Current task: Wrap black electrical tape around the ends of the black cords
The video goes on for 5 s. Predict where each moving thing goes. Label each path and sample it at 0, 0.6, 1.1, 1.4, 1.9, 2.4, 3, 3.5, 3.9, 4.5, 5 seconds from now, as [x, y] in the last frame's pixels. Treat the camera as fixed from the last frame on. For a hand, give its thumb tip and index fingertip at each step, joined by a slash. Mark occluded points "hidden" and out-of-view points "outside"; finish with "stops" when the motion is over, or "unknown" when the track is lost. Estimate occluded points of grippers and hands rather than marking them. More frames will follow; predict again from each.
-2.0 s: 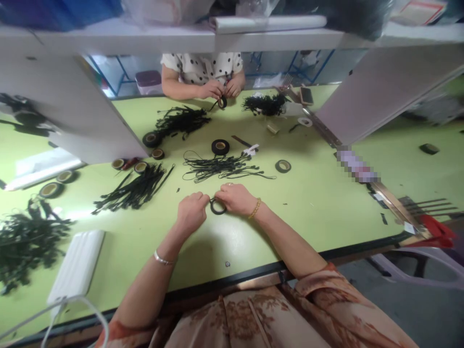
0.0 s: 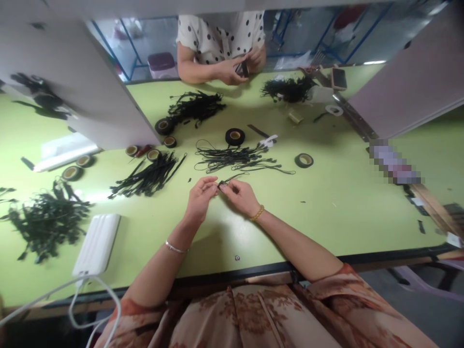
black looped cord: [226, 181] [227, 180] [228, 180] [232, 180] [233, 186] [231, 186] [237, 189] [219, 191] [220, 192] [228, 190] [228, 190]
left hand: [219, 187]/[216, 181] [220, 188]/[217, 183] [222, 190]/[221, 185] [219, 189]/[218, 187] [217, 189]/[215, 190] [225, 199]/[222, 193] [221, 198]/[221, 199] [221, 190]/[218, 193] [220, 190]/[217, 197] [225, 202]/[228, 207] [225, 201]/[226, 208]
right hand: [220, 187]/[231, 196] [222, 185]/[232, 196] [222, 185]/[231, 196] [223, 186]/[223, 194] [271, 158]/[230, 168] [221, 188]/[226, 184] [219, 196]/[221, 184] [221, 198]/[226, 193] [221, 201]/[224, 199] [228, 183]/[235, 185] [224, 191]/[226, 186]

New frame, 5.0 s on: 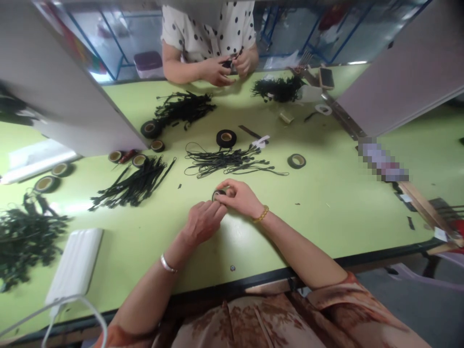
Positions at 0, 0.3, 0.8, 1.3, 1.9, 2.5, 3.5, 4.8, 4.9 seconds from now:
black electrical tape roll: [220, 196] [224, 191] [220, 199] [219, 196] [231, 197] [226, 189] [230, 201] [223, 195] [224, 199]
black looped cord: [220, 196] [225, 199] [218, 195] [217, 186] [225, 205] [221, 201] [227, 206] [218, 186] [220, 189]
left hand: [218, 208]/[219, 215] [222, 205]/[220, 208] [213, 199]/[214, 203] [209, 194]/[210, 199] [222, 207]/[218, 218] [221, 203]/[220, 212] [218, 210]/[222, 215] [212, 191]/[210, 200] [214, 195]/[212, 202]
right hand: [216, 198]/[218, 192] [224, 190]/[234, 180] [222, 202]/[230, 196] [224, 204]/[227, 202] [217, 198]/[225, 204] [224, 188]/[233, 178] [223, 189]/[227, 187] [227, 188]/[230, 191] [225, 190]/[225, 187]

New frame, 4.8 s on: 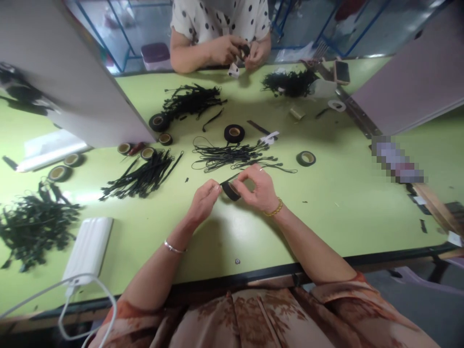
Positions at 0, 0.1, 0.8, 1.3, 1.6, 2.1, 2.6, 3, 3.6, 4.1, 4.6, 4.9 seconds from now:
black electrical tape roll: [231, 189] [232, 194] [227, 194] [231, 205] [231, 189] [228, 191] [233, 204] [234, 194] [236, 183] [234, 194] stops
black looped cord: [225, 181] [227, 183] [225, 191] [230, 198] [229, 190] [222, 188] [233, 192] [233, 200] [229, 192] [225, 190] [229, 192] [227, 198]
left hand: [220, 185]/[217, 195] [222, 189]/[219, 196] [221, 193]/[222, 197] [229, 200]/[225, 208] [229, 198]/[224, 203] [222, 188]/[218, 199] [226, 196]/[220, 205] [233, 205]/[227, 211] [225, 193]/[222, 203] [226, 193]/[222, 199] [228, 196]/[223, 203] [233, 204]/[230, 206]
right hand: [235, 183]/[238, 186] [233, 184]/[233, 182] [230, 191]/[233, 198] [225, 196]/[227, 197] [228, 183]/[235, 181] [233, 197]/[239, 186] [238, 183]/[240, 183] [228, 194]/[232, 196] [236, 187]/[245, 174] [241, 182]/[243, 181] [231, 191]/[233, 187] [227, 195]/[231, 189]

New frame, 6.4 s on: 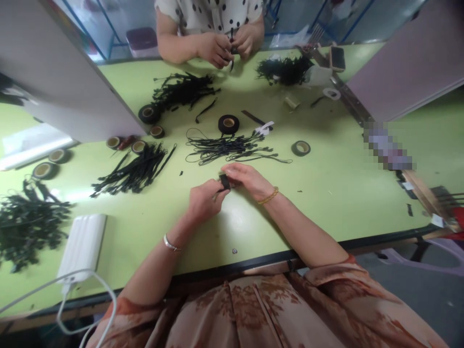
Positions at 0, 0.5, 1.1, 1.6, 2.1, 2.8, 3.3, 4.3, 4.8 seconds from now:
black looped cord: [220, 189] [225, 189] [217, 179] [219, 181] [222, 184] [226, 186] [216, 177] stops
left hand: [225, 191]/[224, 191] [224, 190]/[219, 199] [215, 179]/[210, 191] [218, 184]/[219, 183] [219, 186]/[214, 194] [224, 191]/[220, 198] [215, 179]/[212, 187] [219, 183]/[216, 196] [217, 180]/[213, 195]
right hand: [223, 171]/[224, 171] [230, 173]/[241, 164] [226, 173]/[228, 169] [225, 178]/[225, 179] [227, 179]/[239, 187] [231, 174]/[241, 166] [225, 184]/[231, 178] [231, 171]/[242, 165] [224, 175]/[226, 175]

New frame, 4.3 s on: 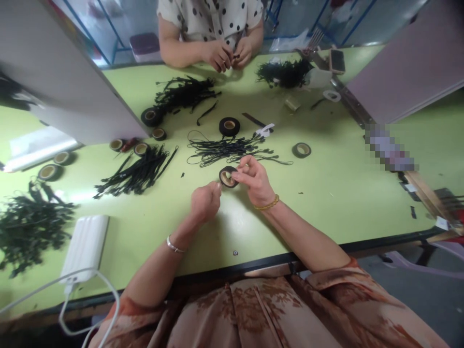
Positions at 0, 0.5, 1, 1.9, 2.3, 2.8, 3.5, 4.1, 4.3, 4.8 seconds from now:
black electrical tape roll: [228, 177] [226, 188] [222, 186] [227, 182] [229, 180] [223, 182] [228, 184] [224, 182] [227, 185] [227, 186]
black looped cord: [221, 183] [220, 181] [218, 182] [226, 190] [220, 187] [215, 179] [227, 191] [213, 179] [216, 179] [219, 183]
left hand: [220, 185]/[217, 198] [218, 182]/[214, 196] [216, 185]/[216, 191] [228, 194]/[219, 199] [219, 189]/[218, 192] [217, 181]/[212, 189] [227, 197]/[225, 200] [211, 183]/[212, 187] [212, 184]/[215, 188] [216, 186]/[219, 190]
right hand: [232, 173]/[243, 167] [225, 177]/[227, 177] [223, 178]/[229, 186] [226, 175]/[239, 170] [232, 174]/[244, 172] [225, 184]/[232, 178] [223, 180]/[234, 171] [227, 178]/[235, 177] [220, 180]/[222, 183] [223, 190]/[217, 186]

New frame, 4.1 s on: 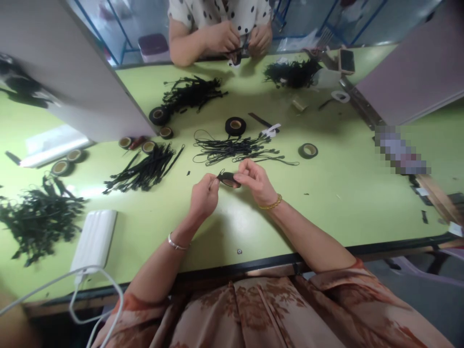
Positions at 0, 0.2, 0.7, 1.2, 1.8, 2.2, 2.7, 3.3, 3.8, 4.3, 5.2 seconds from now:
black electrical tape roll: [230, 180] [232, 183] [232, 185] [233, 192] [231, 188] [229, 187] [226, 186] [229, 186] [225, 187] stops
black looped cord: [219, 177] [222, 177] [225, 181] [224, 186] [225, 184] [218, 179] [223, 180] [221, 191] [230, 175] [183, 155] [183, 155]
left hand: [216, 181]/[217, 185] [218, 182]/[220, 186] [221, 184]/[225, 188] [223, 184]/[221, 194] [225, 188]/[220, 198] [217, 173]/[219, 184] [224, 179]/[221, 190] [224, 178]/[231, 188] [226, 182]/[226, 192] [172, 164]/[164, 155] [229, 189]/[230, 178]
right hand: [233, 176]/[241, 175] [226, 178]/[228, 181] [229, 188]/[223, 184] [225, 192]/[225, 190] [229, 186]/[227, 188] [220, 185]/[218, 181] [223, 175]/[230, 180] [230, 171]/[234, 176] [237, 160]/[241, 166] [258, 156]/[256, 156] [279, 144]/[268, 157]

